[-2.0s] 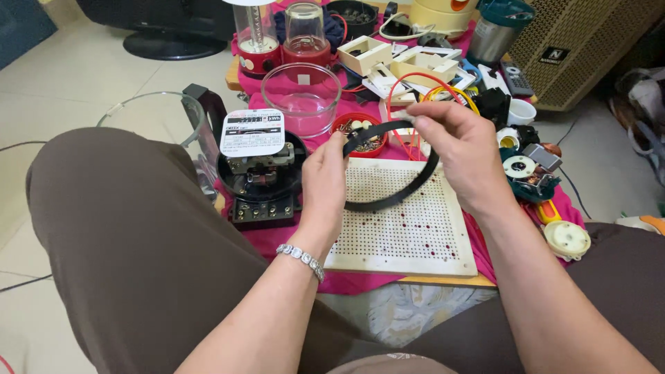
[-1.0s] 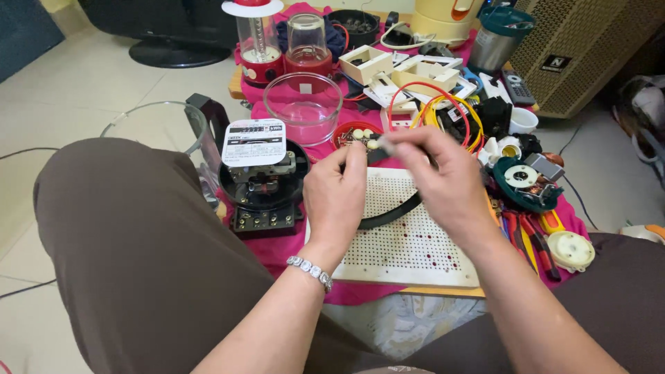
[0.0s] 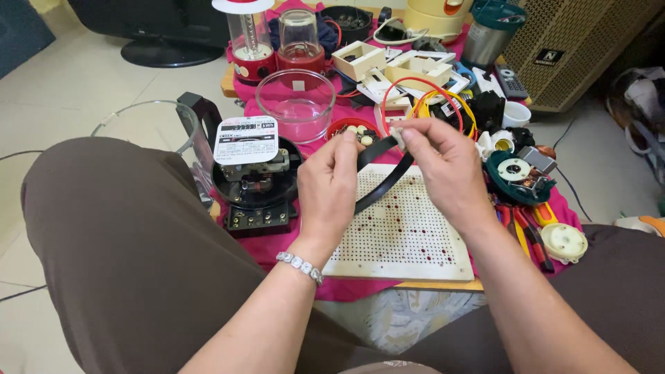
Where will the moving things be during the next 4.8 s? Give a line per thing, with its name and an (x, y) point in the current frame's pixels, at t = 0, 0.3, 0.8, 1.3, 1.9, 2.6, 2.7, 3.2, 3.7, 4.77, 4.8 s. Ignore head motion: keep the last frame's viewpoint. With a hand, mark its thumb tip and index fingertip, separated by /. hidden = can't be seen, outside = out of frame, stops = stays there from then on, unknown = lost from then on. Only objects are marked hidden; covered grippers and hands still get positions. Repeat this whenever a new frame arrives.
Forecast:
small grayish wiping wad: (398, 135) (380, 129) (409, 128) hidden hidden hidden hidden (417, 153) (407, 138) hidden hidden
left hand: (350, 138)/(367, 155) (342, 139)/(361, 160) (359, 143)/(370, 167) (373, 151)/(375, 171) (364, 145)/(371, 165) (356, 139)/(380, 152) (362, 139)/(383, 166) (376, 149)/(372, 176) (356, 141)/(361, 173) (372, 140)/(364, 182) (372, 139)/(364, 182)
right hand: (408, 135)/(395, 128) (386, 133)/(377, 120) (413, 117)/(407, 111) (410, 136)/(385, 121) (387, 151)/(368, 131) (379, 154)/(361, 135) (399, 142)/(375, 145) (413, 123)/(413, 150) (420, 137)/(396, 141) (416, 137)/(401, 159) (411, 137)/(397, 160)

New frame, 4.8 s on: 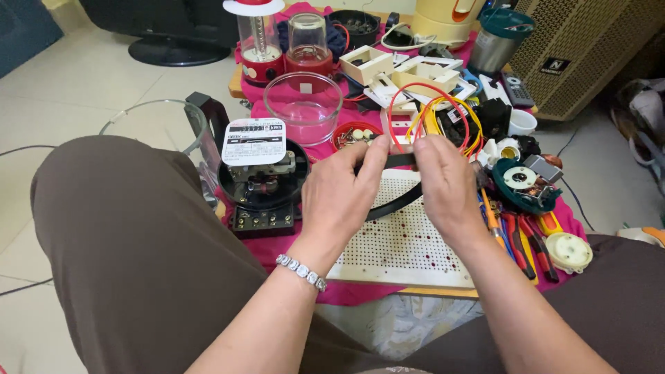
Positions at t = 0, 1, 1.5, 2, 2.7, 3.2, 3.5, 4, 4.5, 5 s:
black plastic ring: (387, 187) (387, 185) (383, 193) (391, 180) (389, 182) (383, 178) (386, 177) (401, 182) (404, 183) (397, 187)
small grayish wiping wad: hidden (419, 146) (424, 140) (429, 134) (415, 137) (406, 138) (406, 147) (431, 150) (453, 153) (441, 155)
left hand: (385, 141)/(374, 184) (373, 147)/(372, 181) (369, 138)/(376, 169) (372, 140)/(367, 175) (383, 139)/(380, 174) (358, 138)/(363, 173) (365, 147)/(369, 182) (401, 157)/(391, 183) (370, 146)/(372, 172) (368, 140)/(371, 167)
right hand: (423, 140)/(407, 162) (429, 138)/(404, 139) (405, 149)/(385, 148) (441, 129)/(425, 120) (410, 137)/(393, 143) (422, 134)/(398, 132) (422, 136)/(402, 142) (400, 157)/(403, 177) (470, 148)/(444, 169) (459, 145)/(442, 184)

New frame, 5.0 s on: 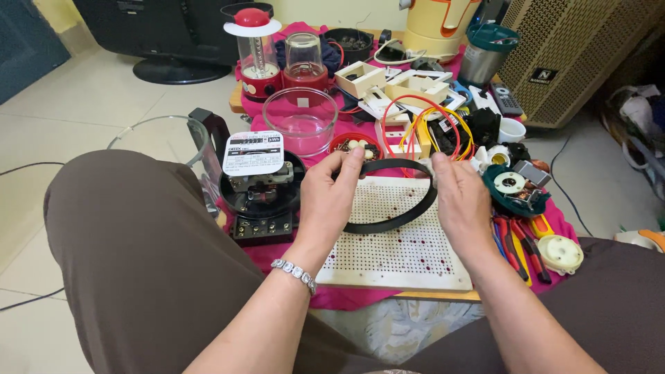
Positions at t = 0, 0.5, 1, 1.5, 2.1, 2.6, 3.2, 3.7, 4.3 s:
black plastic ring: (389, 195) (389, 194) (379, 190) (381, 189) (381, 190) (375, 192) (389, 191) (389, 187) (381, 189)
small grayish wiping wad: (429, 164) (405, 162) (405, 158) (406, 155) hidden hidden (434, 160) hidden hidden
left hand: (360, 152)/(364, 177) (376, 160)/(377, 185) (365, 155)/(366, 182) (367, 157)/(365, 185) (368, 154)/(372, 186) (357, 147)/(375, 180) (345, 157)/(355, 186) (368, 153)/(384, 185) (367, 159)/(368, 195)
right hand: (445, 155)/(432, 192) (405, 149)/(411, 155) (380, 158)/(381, 159) (415, 159)/(412, 153) (381, 161)/(382, 159) (369, 166)/(370, 162) (443, 153)/(429, 155) (384, 165)/(386, 168) (377, 159)/(377, 164)

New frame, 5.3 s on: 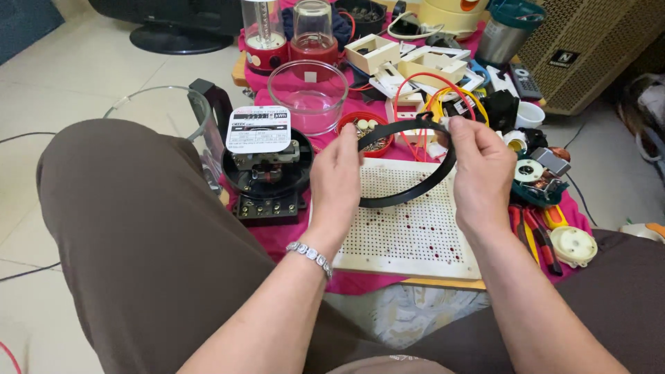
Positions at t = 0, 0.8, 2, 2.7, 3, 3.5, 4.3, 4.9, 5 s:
black plastic ring: (400, 162) (392, 161) (401, 182) (385, 169) (387, 169) (386, 172) (383, 170) (380, 167) (375, 171)
small grayish wiping wad: (445, 123) (432, 137) (436, 156) (403, 141) (411, 145) (417, 138) (421, 140) (416, 139) (394, 146)
left hand: (351, 131)/(361, 165) (386, 144)/(380, 168) (376, 139)/(365, 173) (377, 137)/(374, 166) (375, 141)/(375, 168) (378, 140)/(377, 165) (377, 136)/(376, 161) (368, 133)/(374, 160) (366, 133)/(372, 160)
right hand: (456, 121)/(447, 121) (434, 140)/(434, 122) (445, 152)/(428, 156) (405, 143)/(397, 127) (419, 147)/(410, 133) (421, 140)/(415, 124) (427, 142)/(430, 132) (422, 142)/(422, 131) (399, 148)/(402, 138)

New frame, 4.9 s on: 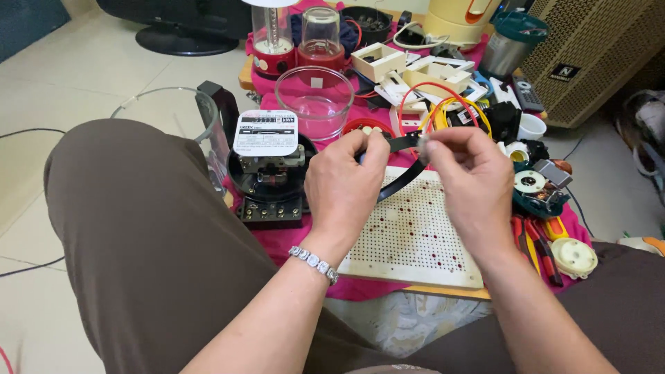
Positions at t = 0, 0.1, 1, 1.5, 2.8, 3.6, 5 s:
black plastic ring: (387, 170) (381, 174) (382, 173) (390, 172) (399, 168) (393, 177) (403, 194)
small grayish wiping wad: (422, 143) (401, 151) (396, 146) (416, 131) (436, 128) hidden (426, 155)
left hand: (376, 136)/(380, 163) (374, 137)/(378, 163) (378, 140)/(378, 168) (380, 139)/(379, 171) (370, 138)/(375, 168) (380, 134)/(377, 166) (362, 142)/(362, 173)
right hand: (428, 147)/(428, 136) (405, 152)/(408, 142) (403, 140)/(403, 134) (427, 132)/(422, 124) (448, 137)/(445, 126) (400, 143)/(394, 137) (435, 148)/(423, 140)

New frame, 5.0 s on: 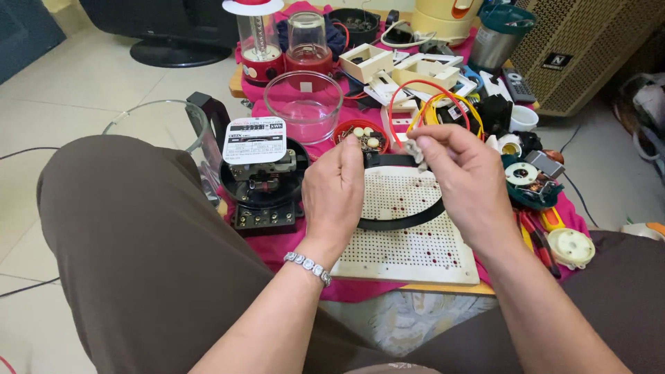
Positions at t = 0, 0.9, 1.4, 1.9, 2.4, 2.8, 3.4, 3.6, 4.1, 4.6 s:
black plastic ring: (395, 192) (398, 193) (379, 175) (378, 171) (377, 170) (360, 171) (364, 172) (387, 177) (383, 181) (362, 175)
small grayish wiping wad: (416, 152) (423, 149) (438, 154) (432, 148) (441, 159) (381, 159) (374, 135) (399, 115) (409, 111) (393, 125)
left hand: (351, 142)/(354, 173) (355, 136)/(364, 174) (299, 132)/(324, 166) (304, 137)/(325, 170) (302, 153)/(328, 177) (344, 184)/(361, 197) (370, 187)/(375, 192) (367, 190)/(384, 191) (384, 191)/(399, 196) (400, 195)/(420, 200)
right hand: (424, 144)/(413, 137) (430, 147)/(411, 154) (450, 156)/(445, 146) (437, 157)/(437, 139) (446, 154)/(445, 145) (387, 163)/(388, 148) (389, 145)/(377, 133) (414, 116)/(406, 108) (415, 112)/(411, 107) (396, 133)/(400, 125)

